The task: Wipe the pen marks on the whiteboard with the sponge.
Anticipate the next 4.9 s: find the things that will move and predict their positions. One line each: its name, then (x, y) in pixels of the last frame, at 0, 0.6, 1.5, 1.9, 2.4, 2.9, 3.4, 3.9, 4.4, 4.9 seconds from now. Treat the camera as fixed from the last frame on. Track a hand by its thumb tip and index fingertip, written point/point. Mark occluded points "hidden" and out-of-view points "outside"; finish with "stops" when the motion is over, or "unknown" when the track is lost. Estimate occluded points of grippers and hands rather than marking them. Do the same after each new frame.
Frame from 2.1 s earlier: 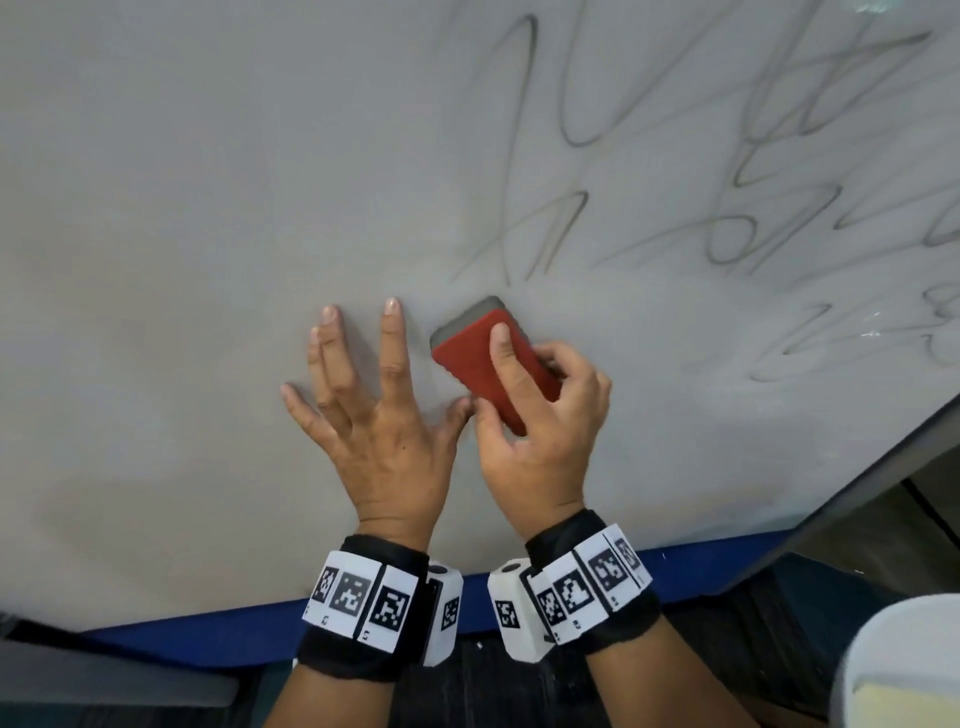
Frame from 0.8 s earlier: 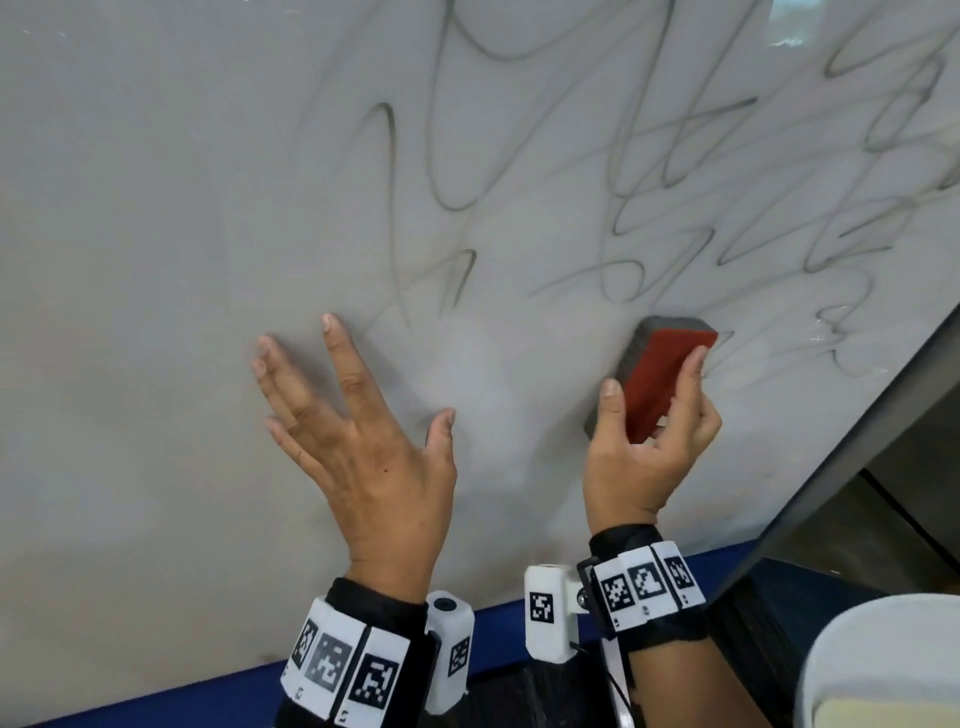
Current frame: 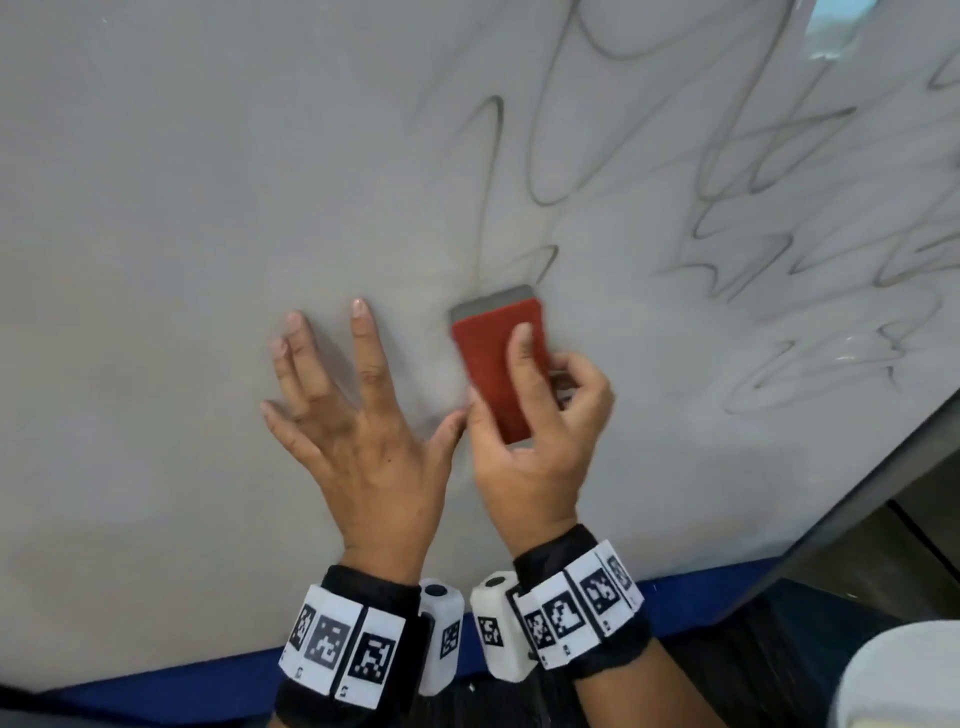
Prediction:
red and gray sponge eraser: (501, 362) (490, 347) (597, 367) (697, 381) (722, 399) (707, 394) (808, 358) (764, 369) (771, 377) (829, 386)
left hand: (476, 405)/(350, 306) (432, 418)/(295, 321) (450, 405)/(325, 317) (562, 389)/(441, 308) (662, 374)/(537, 313) (673, 381)/(560, 321) (675, 386)/(569, 322) (683, 387)/(582, 322) (702, 381)/(602, 314) (670, 403)/(646, 308)
right hand: (482, 385)/(538, 327) (468, 373)/(507, 317) (558, 389)/(622, 343) (645, 395)/(723, 359) (669, 414)/(748, 381) (683, 417)/(743, 376) (752, 380)/(837, 344) (724, 392)/(791, 353) (743, 404)/(803, 365) (773, 401)/(852, 373)

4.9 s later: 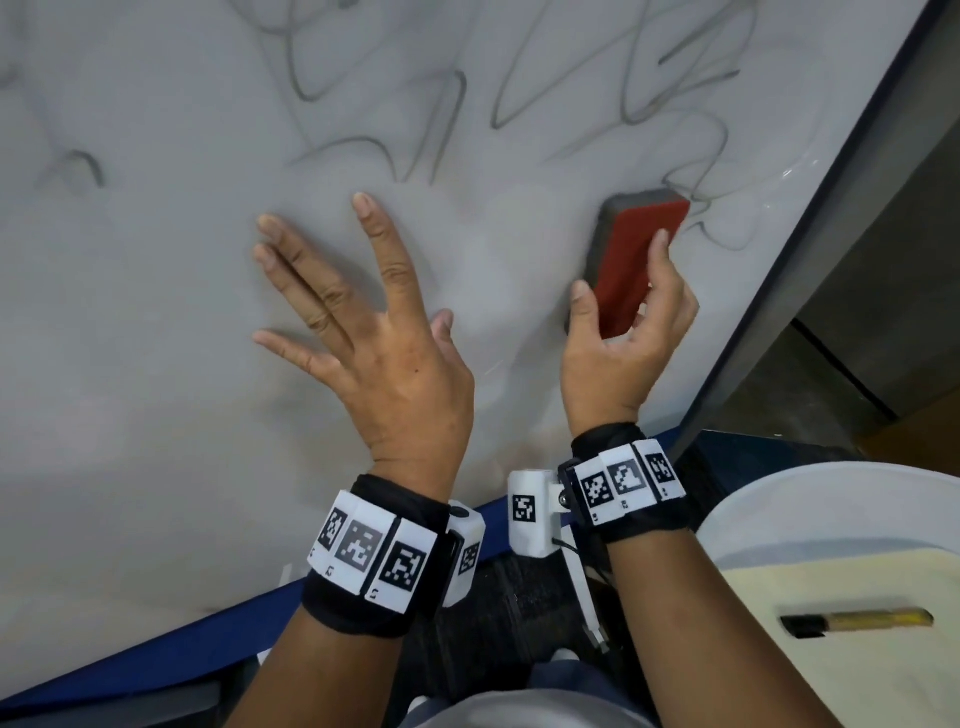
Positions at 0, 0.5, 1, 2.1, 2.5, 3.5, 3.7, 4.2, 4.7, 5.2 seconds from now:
red and gray sponge eraser: (630, 263) (605, 264) (658, 261) (650, 248) (619, 250) (692, 295) (711, 235) (722, 208) (738, 213) (705, 196)
left hand: (450, 320)/(351, 213) (443, 328)/(367, 209) (456, 323)/(402, 202) (483, 323)/(431, 205) (498, 323)/(499, 197) (505, 338)/(503, 208) stops
right hand: (576, 291)/(652, 241) (561, 297)/(629, 242) (602, 285)/(676, 234) (595, 280)/(671, 229) (574, 284)/(647, 232) (684, 280)/(719, 290) (688, 233)/(745, 232) (669, 228)/(746, 203) (688, 233)/(765, 201) (640, 231)/(717, 185)

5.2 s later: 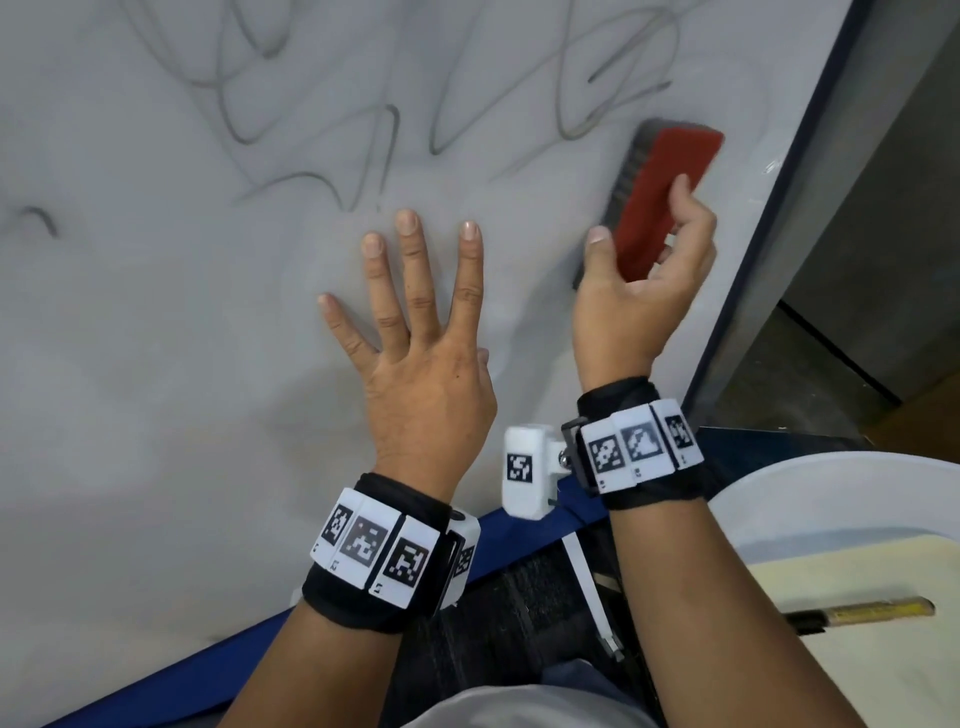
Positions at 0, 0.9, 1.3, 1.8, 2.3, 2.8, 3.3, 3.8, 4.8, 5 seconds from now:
red and gray sponge eraser: (654, 201) (694, 223) (691, 181) (685, 174) (645, 185) (488, 239) (337, 275) (287, 282) (48, 342) (110, 266)
left hand: (474, 350)/(461, 232) (481, 345)/(449, 229) (453, 330)/(420, 208) (458, 331)/(428, 213) (446, 336)/(429, 223) (345, 350)/(272, 251) (236, 368)/(26, 298) (89, 380)/outside outside outside
right hand: (596, 239)/(666, 189) (664, 220)/(734, 207) (647, 214)/(735, 166) (620, 219)/(699, 152) (579, 230)/(661, 162) (447, 289)/(498, 214) (315, 321)/(333, 246) (256, 325)/(277, 255) (45, 376)/(27, 325) (96, 306)/(89, 254)

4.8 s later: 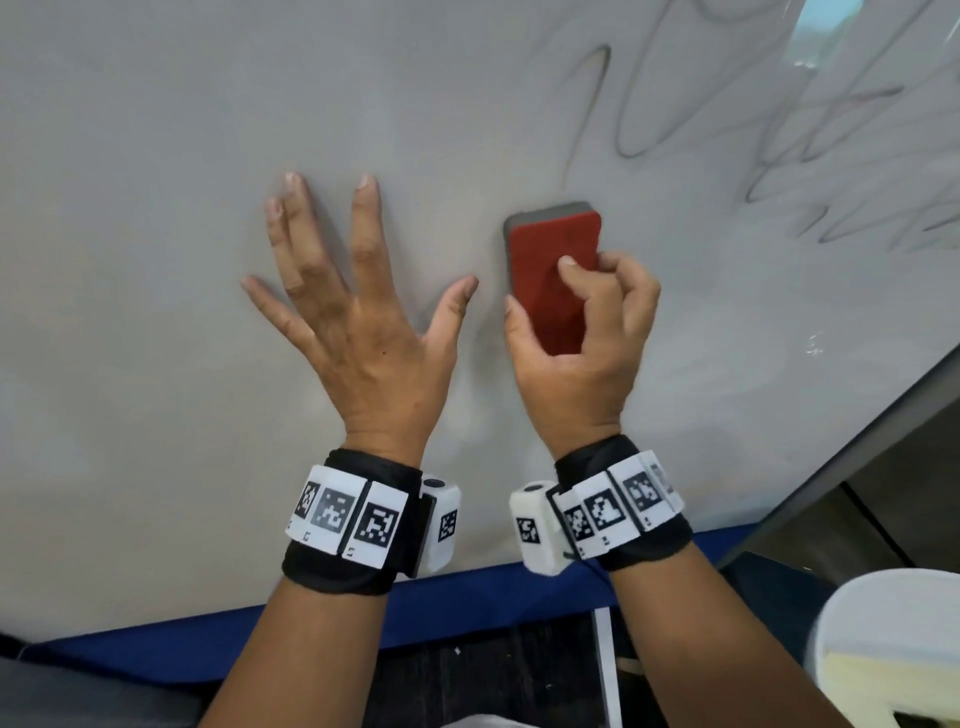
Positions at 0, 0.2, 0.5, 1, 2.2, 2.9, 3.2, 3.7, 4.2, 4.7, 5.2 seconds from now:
red and gray sponge eraser: (552, 279) (637, 245) (667, 241) (609, 237) (653, 235) (675, 256) (724, 260) (734, 261) (829, 254) (828, 262) (821, 272)
left hand: (473, 275)/(360, 191) (478, 266)/(359, 193) (514, 251)/(378, 190) (511, 266)/(445, 197) (467, 258)/(403, 174) (593, 216)/(450, 167) (606, 217)/(476, 174) (652, 223)/(518, 178) (685, 229)/(551, 185) (692, 224)/(562, 186) (703, 220)/(574, 191)
right hand: (513, 301)/(563, 264) (581, 266)/(643, 234) (612, 266)/(661, 232) (572, 268)/(611, 232) (605, 261)/(651, 227) (633, 281)/(681, 244) (665, 278)/(729, 246) (693, 286)/(765, 225) (768, 271)/(840, 228) (771, 280)/(842, 239) (765, 290)/(832, 243)

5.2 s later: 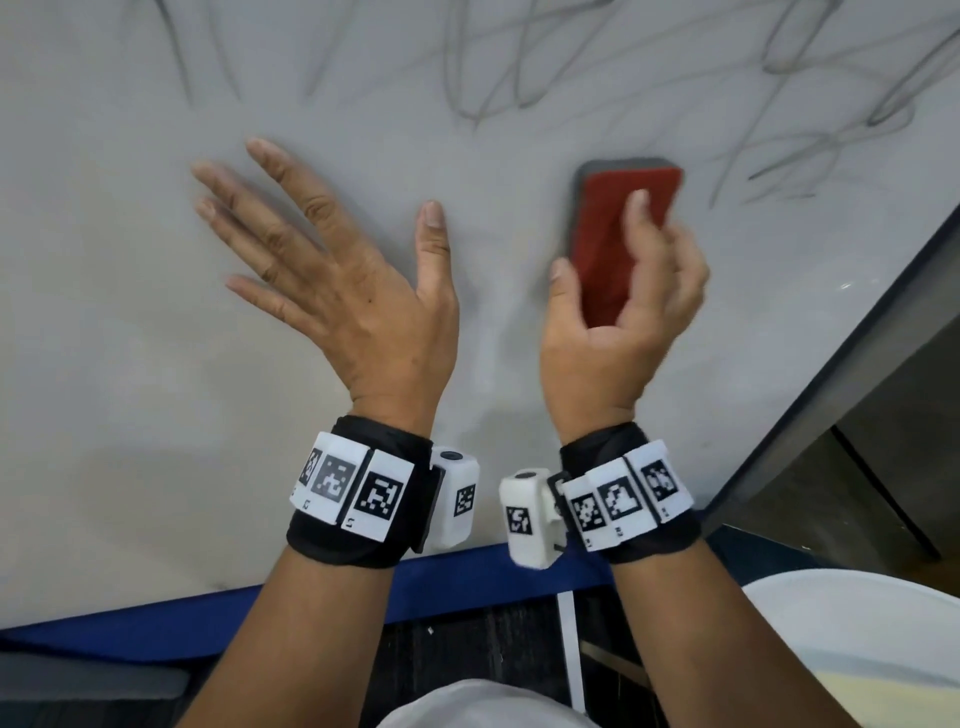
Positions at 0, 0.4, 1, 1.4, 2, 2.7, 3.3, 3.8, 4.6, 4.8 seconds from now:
red and gray sponge eraser: (619, 242) (656, 243) (660, 238) (703, 227) (792, 232) (840, 234) (807, 197) (645, 168) (329, 139) (233, 130)
left hand: (431, 192)/(264, 171) (450, 199)/(289, 180) (502, 199)/(334, 179) (521, 203)/(354, 177) (534, 203)/(374, 173) (543, 202)/(388, 173) (547, 206)/(398, 174) (537, 241)/(414, 155) (360, 219)/(285, 97) (278, 228)/(179, 95)
right hand: (561, 268)/(627, 206) (594, 267)/(668, 214) (608, 271)/(675, 215) (648, 258)/(720, 205) (725, 244)/(805, 213) (776, 244)/(852, 217) (729, 212)/(810, 176) (598, 210)/(664, 146) (399, 194)/(383, 138) (484, 178)/(539, 109)

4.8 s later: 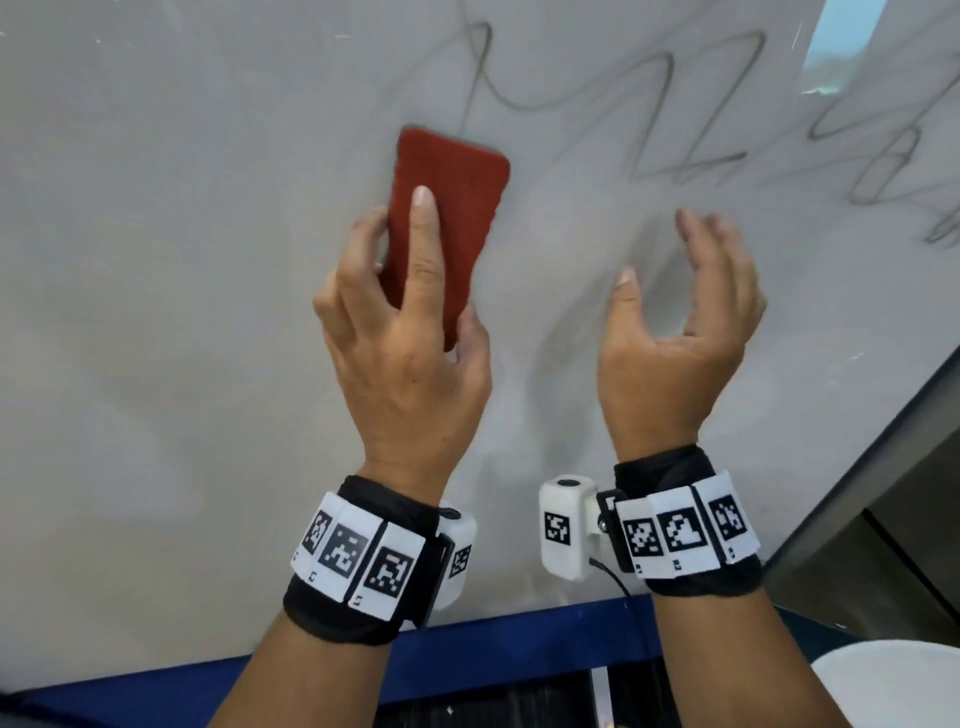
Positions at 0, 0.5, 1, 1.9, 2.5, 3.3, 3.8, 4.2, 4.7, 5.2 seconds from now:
red and gray sponge eraser: (441, 233) (423, 194) (345, 120) (383, 92) (360, 75) outside (420, 30) outside outside outside
left hand: (454, 307)/(412, 208) (417, 284)/(392, 181) (397, 229)/(317, 111) (421, 210)/(358, 81) (392, 193)/(324, 62) (336, 122)/outside (389, 148)/outside (392, 121)/outside (302, 10)/outside (341, 29)/outside
right hand: (627, 274)/(680, 225) (577, 272)/(672, 224) (575, 283)/(671, 228) (580, 265)/(675, 212) (525, 226)/(651, 105) (477, 159)/outside (457, 151)/outside (454, 112)/outside (445, 83)/outside (443, 61)/outside

